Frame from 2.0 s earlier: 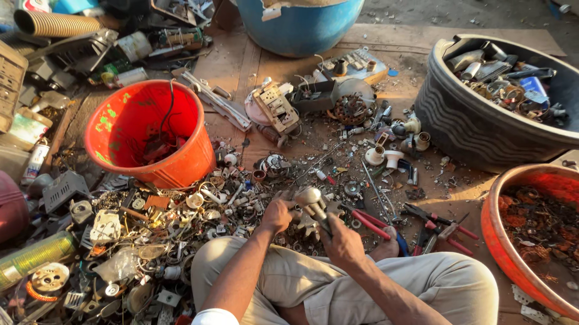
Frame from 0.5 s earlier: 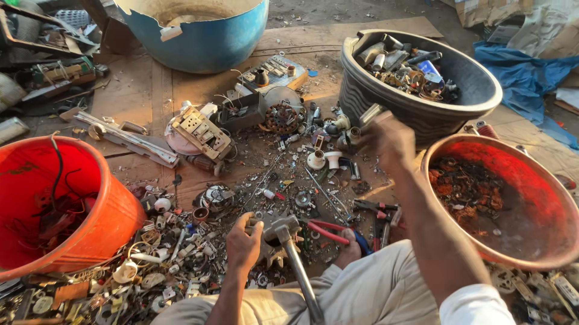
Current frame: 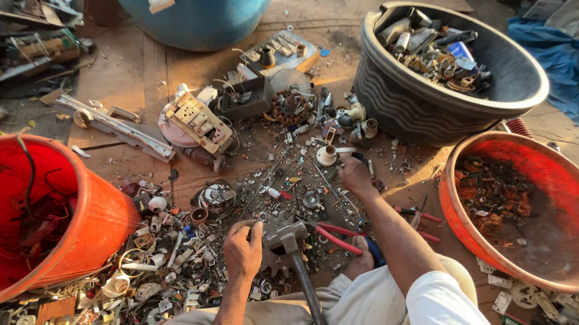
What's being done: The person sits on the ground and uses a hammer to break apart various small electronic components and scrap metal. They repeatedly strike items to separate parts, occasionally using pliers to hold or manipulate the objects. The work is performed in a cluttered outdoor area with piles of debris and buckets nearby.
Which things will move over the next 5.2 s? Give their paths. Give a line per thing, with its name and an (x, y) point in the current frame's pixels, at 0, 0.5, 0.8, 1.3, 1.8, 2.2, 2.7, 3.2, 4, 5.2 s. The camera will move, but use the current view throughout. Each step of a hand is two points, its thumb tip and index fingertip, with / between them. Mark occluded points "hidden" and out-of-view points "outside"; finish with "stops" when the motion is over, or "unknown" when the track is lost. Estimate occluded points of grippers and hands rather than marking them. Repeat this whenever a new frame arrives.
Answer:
long screwdriver with blue and red handle: (347, 209) hidden hidden hidden hidden hidden (381, 201) (391, 197) stops
small dark electrical component: (256, 223) (253, 227) (255, 225) (255, 228) (256, 229) (256, 226) (257, 223) (259, 226) (235, 221) (241, 222)
small white cylinder with red tip: (276, 193) (276, 193) (276, 193) (272, 198) (268, 203) (255, 219) stops
left hand: (259, 224)/(254, 229) (260, 223)/(256, 226) (261, 222)/(259, 223) (262, 224)/(260, 225) (262, 224)/(259, 224) (263, 224)/(260, 225) (265, 224)/(261, 226) (265, 224)/(261, 225) (241, 218)/(232, 212) (247, 220)/(243, 218)
right hand: (339, 165)/(338, 160) (301, 166)/(296, 151) (282, 172)/(279, 169) (268, 178)/(264, 172) (264, 193)/(274, 182) (316, 186)/(319, 183) (379, 188)/(383, 188) (352, 201)/(355, 202) (340, 194)/(340, 189) (316, 204)/(312, 191)

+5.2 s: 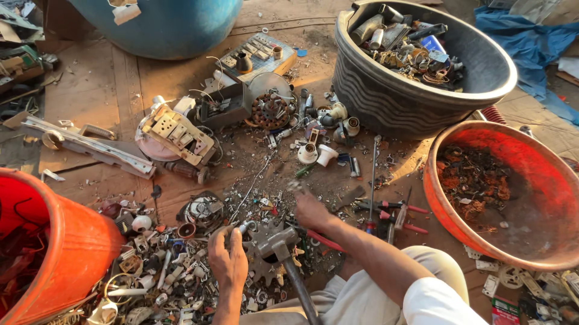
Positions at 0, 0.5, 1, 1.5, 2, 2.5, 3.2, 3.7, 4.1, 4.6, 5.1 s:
small dark electrical component: (229, 233) (229, 233) (230, 233) (224, 234) (226, 234) (227, 233) (277, 251) (294, 275) (290, 282) (286, 281) (285, 279)
left hand: (235, 231)/(231, 229) (236, 231)/(231, 228) (237, 229)/(232, 227) (231, 228)/(228, 227) (232, 228)/(229, 227) (233, 226)/(232, 227) (274, 254)/(276, 241) (289, 288)/(287, 280) (288, 290)/(287, 282) (286, 288)/(284, 280) (279, 281)/(283, 275)
right hand: (303, 206)/(298, 193) (299, 202)/(299, 197) (294, 192)/(290, 185) (270, 185)/(266, 183) (266, 207)/(265, 205) (282, 188)/(278, 186) (289, 242)/(280, 243) (298, 270)/(292, 267) (295, 280)/(289, 274) stops

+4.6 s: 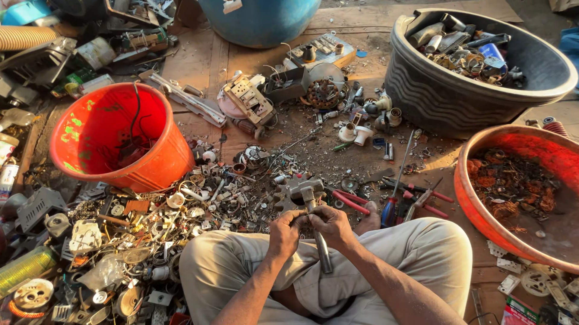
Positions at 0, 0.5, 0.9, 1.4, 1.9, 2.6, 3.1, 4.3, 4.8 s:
left hand: (305, 218)/(304, 212) (300, 213)/(305, 212) (301, 210)/(305, 221) (299, 210)/(305, 218) (301, 213)/(307, 215) (298, 213)/(306, 213) (306, 214)/(310, 213) (249, 192)/(254, 194) (261, 189)/(267, 194)
right hand: (312, 217)/(311, 214) (311, 217)/(310, 214) (308, 221)/(307, 217) (306, 222)/(305, 216) (311, 214)/(306, 215) (310, 214)/(308, 210) (314, 212)/(313, 212) (353, 199)/(346, 197) (503, 168)/(521, 160)

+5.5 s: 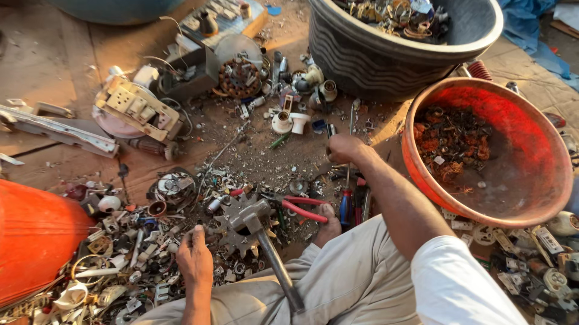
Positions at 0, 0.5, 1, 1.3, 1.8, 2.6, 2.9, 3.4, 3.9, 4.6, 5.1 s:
metal hammer: (271, 253) (271, 253) (271, 253) (271, 253) (271, 253) (270, 247) (264, 254) (260, 250) (264, 241) (276, 278) (276, 278)
small dark electrical component: hidden hidden hidden (231, 230) (236, 240) (223, 227) (224, 224) (221, 222) (221, 224) (243, 245) (241, 242)
left hand: (197, 227)/(204, 232) (200, 226)/(204, 231) (205, 225)/(209, 229) (215, 230)/(224, 224) (229, 232)/(229, 227) (221, 231)/(222, 220) (221, 229)/(217, 218) (215, 228)/(212, 217) (223, 228)/(221, 220) (237, 243)/(243, 237) (233, 242)/(241, 238)
right hand: (332, 159)/(333, 158) (332, 190)/(334, 189) (301, 186)/(306, 184) (242, 224)/(241, 220) (247, 248)/(245, 233) (259, 248)/(263, 240) (256, 256)/(260, 229) (258, 254)/(257, 228) (258, 243)/(261, 224) (250, 253)/(247, 238) (247, 244)/(245, 238)

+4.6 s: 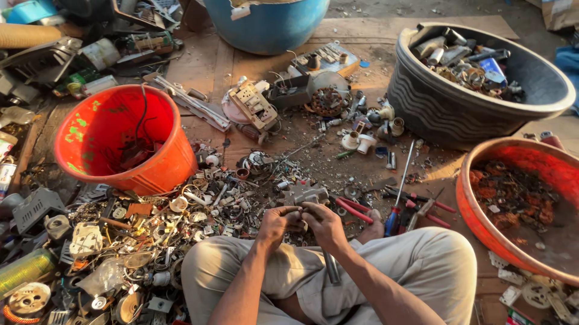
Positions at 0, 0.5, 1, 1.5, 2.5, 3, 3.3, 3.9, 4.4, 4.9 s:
metal hammer: (324, 239) (324, 239) (324, 239) (324, 239) (324, 239) (324, 239) (324, 239) (324, 239) (323, 235) (318, 220)
small dark electrical component: (300, 212) (299, 211) (280, 214) (301, 212) (300, 210) (303, 208) (301, 212) (291, 211) (286, 203) (275, 202)
left hand: (295, 211)/(301, 209) (294, 208)/(300, 209) (278, 209)/(276, 203) (297, 211)/(298, 207) (294, 208)/(295, 207) (302, 211)/(302, 205) (302, 213)/(299, 208) (293, 209)/(292, 206) (286, 204)/(284, 200) (271, 203)/(270, 197)
right hand: (306, 216)/(306, 206) (303, 214)/(302, 210) (314, 204)/(306, 206) (304, 211)/(302, 210) (308, 209)/(303, 209) (308, 209)/(301, 209) (306, 211)/(305, 208) (314, 206)/(308, 211) (319, 211)/(321, 214) (311, 221)/(316, 203)

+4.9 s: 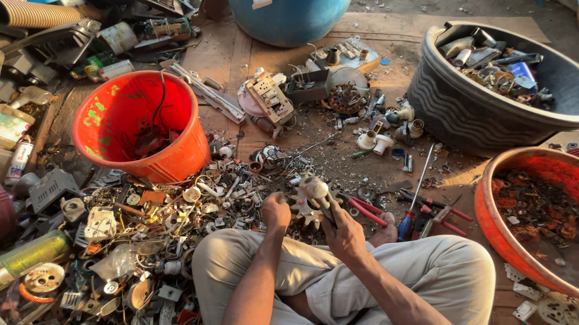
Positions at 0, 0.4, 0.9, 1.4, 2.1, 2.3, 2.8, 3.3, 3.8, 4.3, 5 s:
metal hammer: (331, 219) (330, 217) (338, 225) (336, 237) stops
small dark electrical component: (287, 199) (285, 199) (297, 200) (316, 210) (316, 211) (317, 212) (315, 211) (317, 210) (315, 216) (310, 204) (318, 213)
left hand: (282, 199)/(282, 193) (280, 199)/(277, 195) (294, 204)/(296, 197) (315, 209)/(319, 213) (314, 208)/(316, 212) (312, 210)/(315, 210) (314, 209)/(317, 211) (311, 210)/(312, 207) (313, 213)/(314, 214) (310, 211)/(300, 190) (319, 212)/(321, 216)
right hand: (323, 220)/(329, 202) (323, 218)/(329, 202) (330, 213)/(333, 218) (322, 212)/(320, 206) (320, 211)/(318, 210) (324, 208)/(321, 208) (321, 210)/(318, 208) (336, 201)/(332, 200) (346, 195)/(344, 194) (343, 197)/(339, 196) (322, 211)/(321, 207)

